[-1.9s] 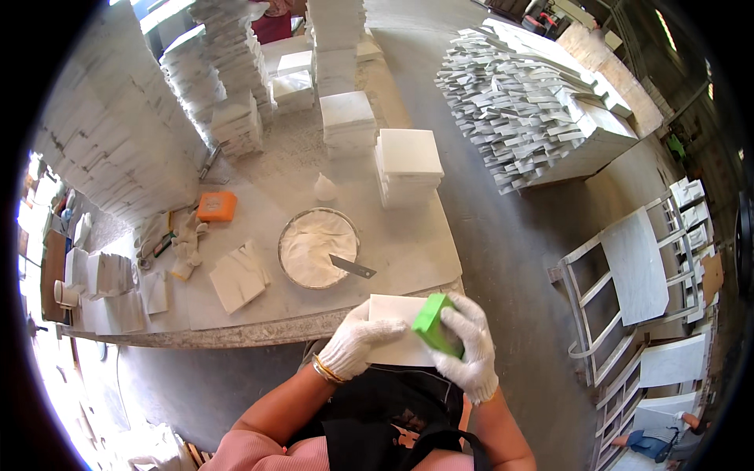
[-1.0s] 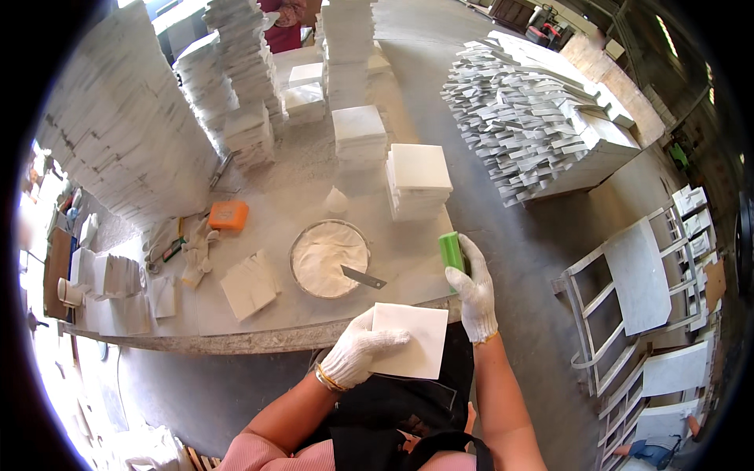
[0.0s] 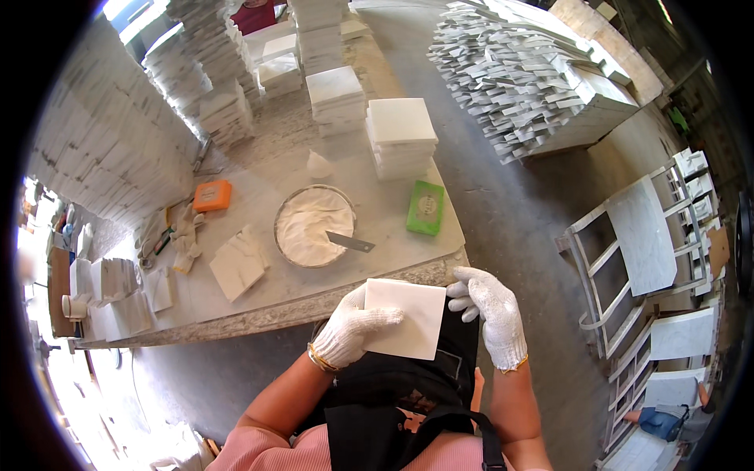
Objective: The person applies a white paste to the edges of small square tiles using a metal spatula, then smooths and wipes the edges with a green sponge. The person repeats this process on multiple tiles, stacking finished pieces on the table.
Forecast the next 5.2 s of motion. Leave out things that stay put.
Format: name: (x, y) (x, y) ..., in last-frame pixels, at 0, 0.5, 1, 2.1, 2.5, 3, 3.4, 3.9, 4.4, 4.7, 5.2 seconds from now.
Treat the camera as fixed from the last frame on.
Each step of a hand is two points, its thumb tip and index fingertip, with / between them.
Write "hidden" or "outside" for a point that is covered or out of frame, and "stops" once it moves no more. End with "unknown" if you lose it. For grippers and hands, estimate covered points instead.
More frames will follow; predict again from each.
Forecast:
white square marble tile: (404, 319) (412, 320) (416, 321) (426, 320) (439, 315) (440, 320) (450, 317) (446, 311) (442, 306) (442, 299) (433, 326)
left hand: (399, 312)/(407, 290) (407, 311)/(417, 293) (411, 311)/(422, 295) (423, 308)/(431, 295) (424, 302)/(429, 289) (424, 288)/(426, 277) (406, 285)/(424, 288) (403, 277)/(433, 296) (405, 280)/(429, 293) (402, 278)/(429, 290) (393, 274)/(428, 302)
right hand: (475, 282)/(457, 274) (442, 312)/(439, 290) (481, 280)/(458, 278) (459, 315)/(447, 307) (455, 331)/(460, 313) (454, 335)/(460, 317) (476, 327)/(472, 312) (475, 314)/(465, 302) (464, 327)/(456, 315) (480, 338)/(465, 317) (467, 322)/(457, 316)

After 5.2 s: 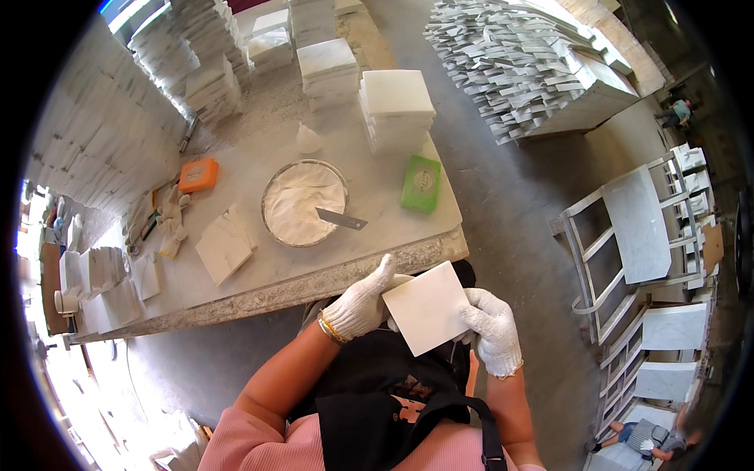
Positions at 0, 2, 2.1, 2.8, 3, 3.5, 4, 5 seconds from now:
white square marble tile: (429, 309) (357, 290) (350, 287) (326, 289) (314, 285) (301, 265) (322, 246) (360, 241)
metal spatula: (341, 219) (341, 219) (341, 219) (347, 209) (343, 213) (343, 214) (382, 247) (408, 254)
left hand: (386, 254)/(423, 282) (334, 287)/(355, 266) (328, 289)/(349, 269) (300, 296)/(321, 276) (287, 293)/(309, 271) (271, 276)/(296, 253) (290, 256)/(317, 234) (326, 250)/(352, 230)
right hand: (465, 305)/(454, 298) (365, 228)/(376, 207) (347, 226)/(360, 202) (362, 205)/(359, 198) (358, 210)/(355, 205) (360, 216)/(355, 210) (402, 250)/(396, 240) (432, 263)/(426, 250)

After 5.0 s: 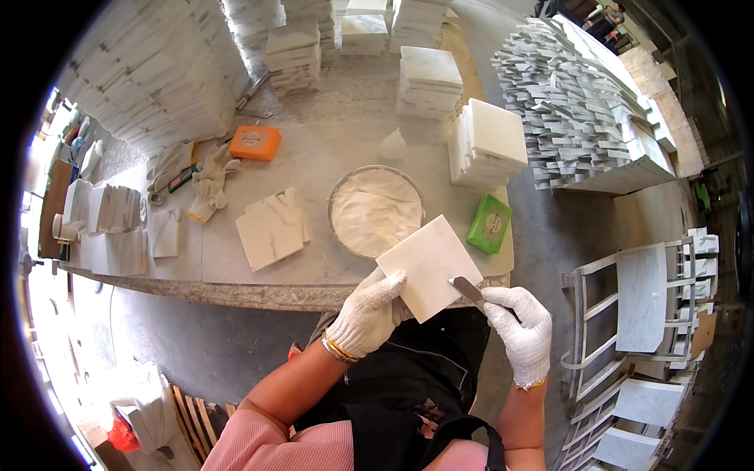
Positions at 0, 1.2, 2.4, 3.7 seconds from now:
white square marble tile: (429, 268) (424, 271) (414, 267) (335, 255)
metal spatula: (470, 292) (457, 287) (449, 295) (394, 220)
left hand: (400, 272)/(417, 252) (401, 276)/(412, 255) (393, 274)/(402, 253) (305, 266)/(324, 239)
right hand: (490, 306)/(488, 294) (465, 314)/(467, 290) (462, 323)/(461, 300) (397, 227)/(404, 213)

